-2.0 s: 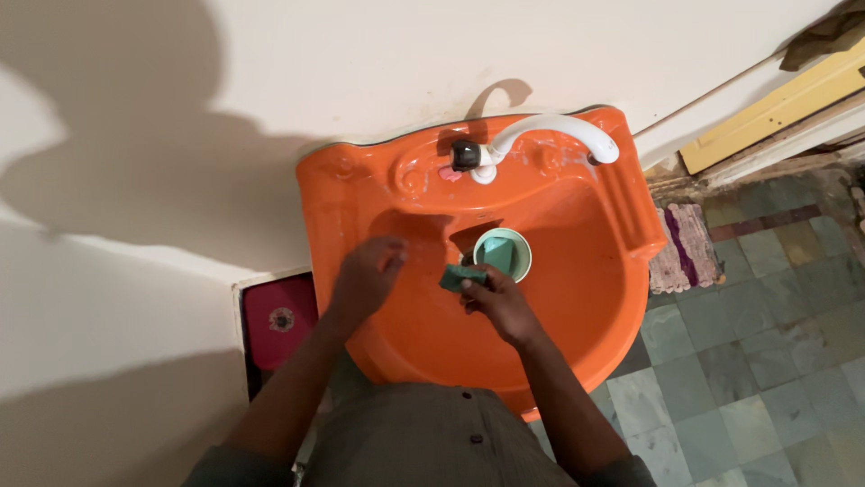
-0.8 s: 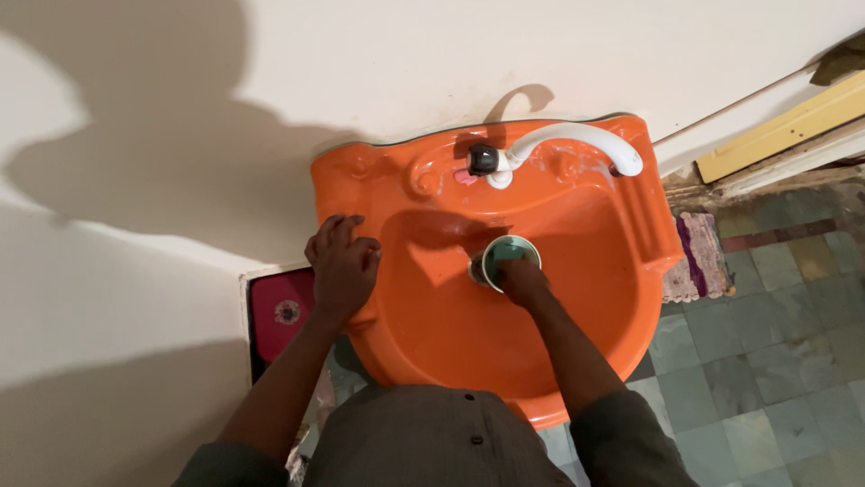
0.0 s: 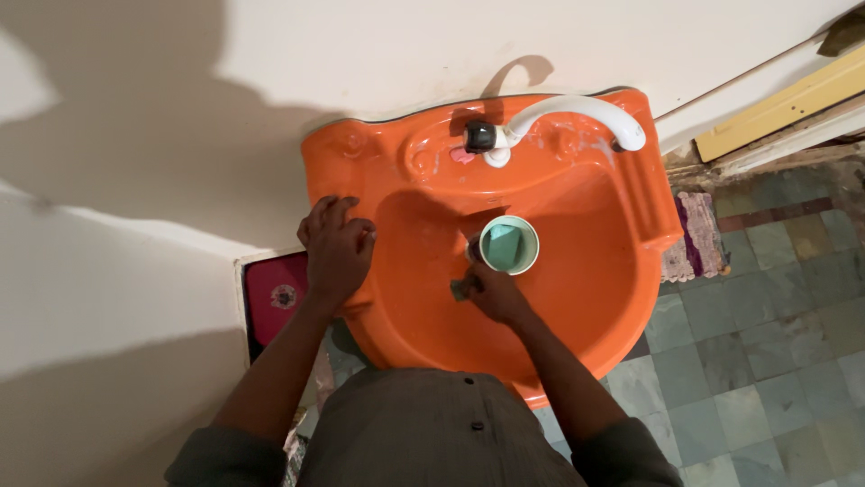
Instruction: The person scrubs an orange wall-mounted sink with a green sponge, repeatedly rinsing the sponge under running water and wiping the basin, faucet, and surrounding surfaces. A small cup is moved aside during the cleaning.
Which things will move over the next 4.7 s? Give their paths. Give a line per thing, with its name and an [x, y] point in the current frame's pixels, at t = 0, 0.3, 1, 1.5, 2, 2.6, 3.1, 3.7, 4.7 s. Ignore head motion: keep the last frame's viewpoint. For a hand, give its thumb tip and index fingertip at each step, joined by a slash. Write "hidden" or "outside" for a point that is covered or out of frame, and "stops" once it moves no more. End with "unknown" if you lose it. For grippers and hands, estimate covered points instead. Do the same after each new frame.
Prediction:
green scrub sponge: [461, 288] [448, 289] [395, 285] [411, 266] [452, 252] [448, 252] [434, 256] [427, 243] [410, 211]
left hand: [371, 237]/[370, 234] [372, 236]/[371, 234] [370, 233]/[370, 229] [371, 227]/[371, 224] [371, 200]/[373, 198] [374, 199]/[375, 198] [375, 200]/[376, 197] [376, 200]/[377, 197] [369, 195]/[375, 192]
right hand: [470, 287]/[469, 273] [445, 301]/[442, 285] [409, 295]/[400, 280] [418, 277]/[404, 258] [446, 271]/[440, 258] [440, 277]/[433, 241] [435, 280]/[435, 241] [416, 265]/[424, 227] [410, 200]/[406, 201]

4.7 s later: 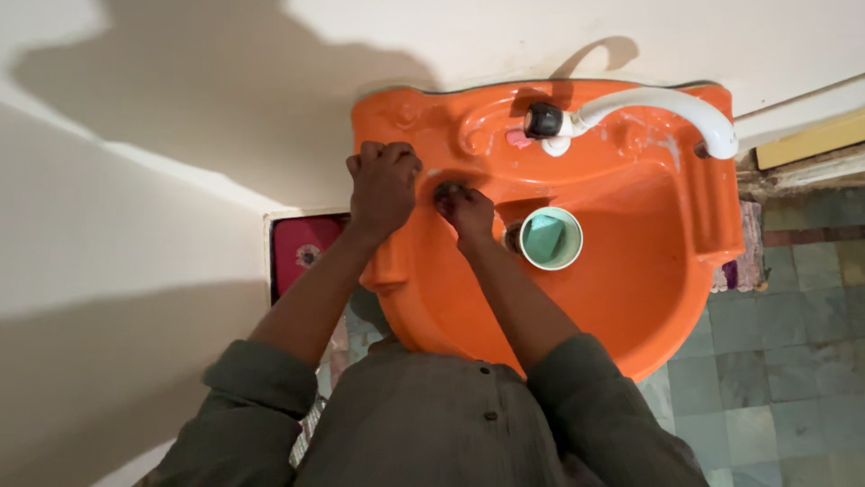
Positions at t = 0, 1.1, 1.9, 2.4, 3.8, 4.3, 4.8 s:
green scrub sponge: [447, 193] [445, 183] [457, 184] [462, 185] [436, 203] [473, 229] [473, 229]
right hand: [450, 182]/[444, 182] [459, 180]/[454, 182] [465, 185]/[465, 179] [470, 184]/[467, 180] [432, 233]/[436, 204] [465, 254]/[488, 215] [518, 260]/[557, 225]

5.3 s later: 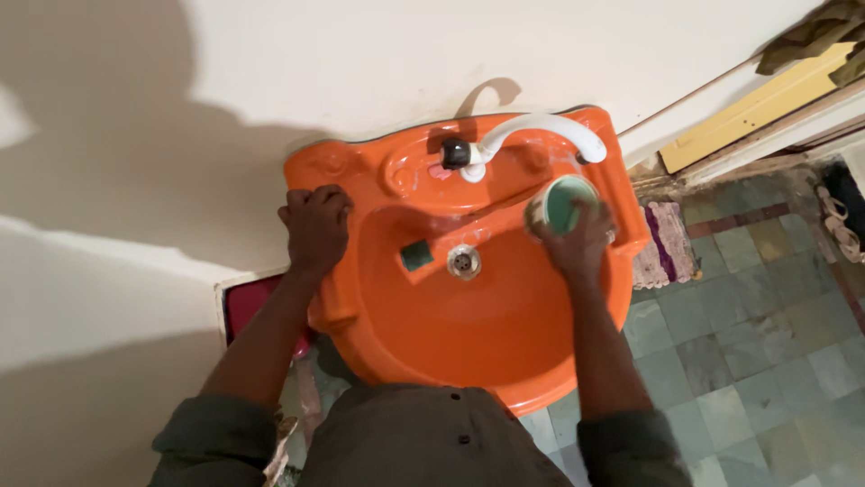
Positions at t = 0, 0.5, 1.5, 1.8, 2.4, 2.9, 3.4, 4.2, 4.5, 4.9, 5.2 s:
green scrub sponge: [416, 254] [416, 254] [416, 254] [416, 254] [416, 254] [416, 254] [414, 253] [404, 260] [397, 249] [408, 242] [395, 226]
small pale green cup with soap: [564, 207] [591, 141] [584, 147] stops
left hand: [345, 212]/[350, 208] [346, 214]/[351, 209] [345, 214]/[350, 209] [345, 213]/[350, 209] [346, 212]/[351, 209] [345, 213]/[349, 209] [344, 213]/[349, 208] [340, 209]/[346, 202] [378, 229]/[376, 211] [411, 241]/[400, 223] [397, 230]/[391, 210]
right hand: [535, 229]/[574, 200] [575, 161]/[607, 143] [567, 178]/[613, 157] [566, 179]/[623, 153] [558, 207]/[617, 187] [468, 279]/[486, 244] [415, 279]/[411, 260] [415, 260]/[416, 255] [413, 242]/[411, 235] [421, 232]/[417, 220] [423, 227]/[417, 216]

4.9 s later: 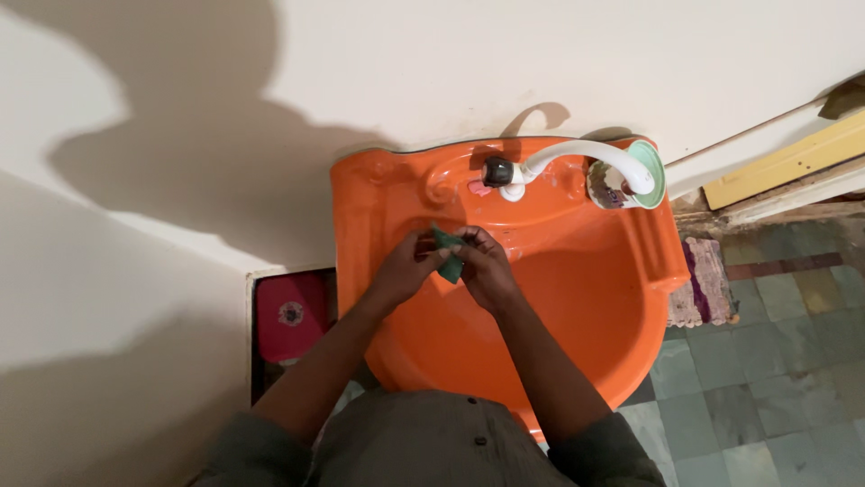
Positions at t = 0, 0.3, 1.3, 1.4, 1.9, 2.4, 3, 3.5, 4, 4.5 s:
green scrub sponge: [449, 254] [438, 237] [350, 163] [379, 168] [357, 165] [358, 175] [377, 180] [377, 171] [390, 161] [385, 161]
left hand: [447, 253]/[437, 233] [435, 240]/[431, 221] [360, 177]/[358, 165] [367, 181]/[368, 166] [365, 181]/[360, 165] [368, 193]/[370, 177] [370, 193]/[372, 180] [375, 189]/[376, 177] [390, 189]/[396, 164] [390, 188]/[386, 166]
right hand: [458, 245]/[455, 233] [460, 241]/[455, 229] [453, 285]/[449, 284] [453, 286]/[449, 285] [427, 297]/[427, 291] [383, 314]/[370, 276] [366, 288]/[367, 243] [366, 290]/[368, 245] [370, 292]/[369, 251] [371, 291]/[373, 252]

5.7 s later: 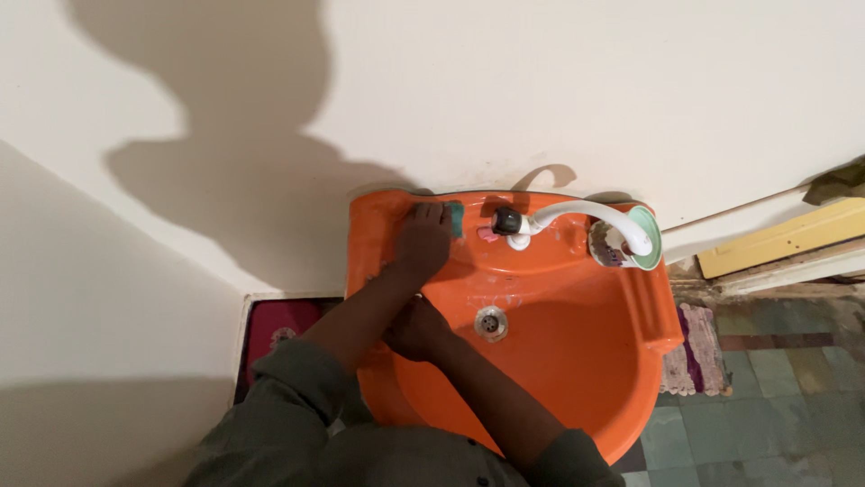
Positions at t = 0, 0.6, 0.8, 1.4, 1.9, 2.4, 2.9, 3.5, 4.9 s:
green scrub sponge: [449, 219] [442, 218] [426, 246] [419, 243] [378, 201] [384, 219] [368, 288] [373, 291] [385, 266]
left hand: [452, 237]/[447, 212] [437, 239]/[435, 222] [413, 255]/[413, 253] [404, 252]/[408, 250] [373, 222]/[375, 213] [378, 235]/[381, 226] [370, 304]/[367, 291] [377, 322]/[376, 307] [360, 299]/[348, 274]
right hand: [379, 327]/[376, 293] [376, 327]/[375, 299] [376, 323]/[376, 286] [375, 323]/[376, 283] [373, 323]/[371, 283] [378, 323]/[374, 286] [404, 293]/[403, 275] [402, 298]/[401, 284] [377, 296]/[391, 255]

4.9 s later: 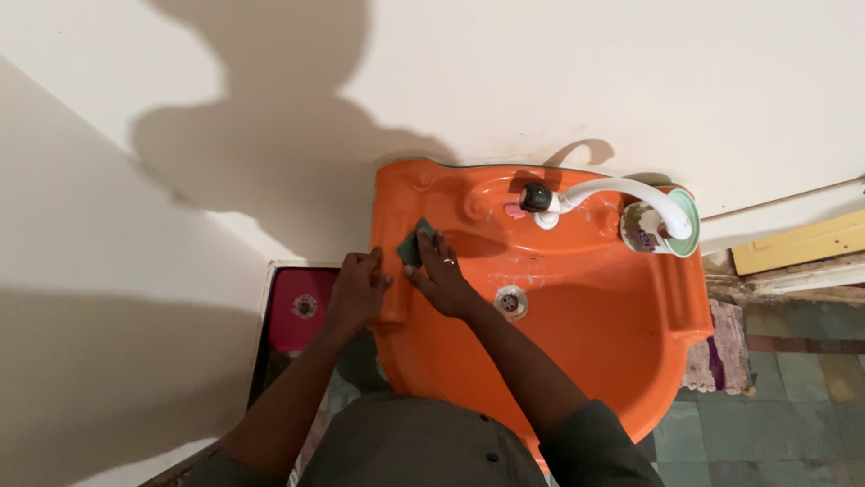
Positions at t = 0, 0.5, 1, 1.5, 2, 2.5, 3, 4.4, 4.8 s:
green scrub sponge: [415, 245] [406, 302] [434, 213] [447, 217] [486, 220] [483, 209] [496, 202] [478, 187] [525, 180]
right hand: [405, 274]/[421, 234] [401, 343]/[408, 295] [422, 237]/[439, 205] [454, 248]/[445, 218] [454, 248]/[487, 213] [450, 239]/[468, 204] [451, 234]/[483, 195] [448, 229]/[460, 213] [462, 218]/[493, 197]

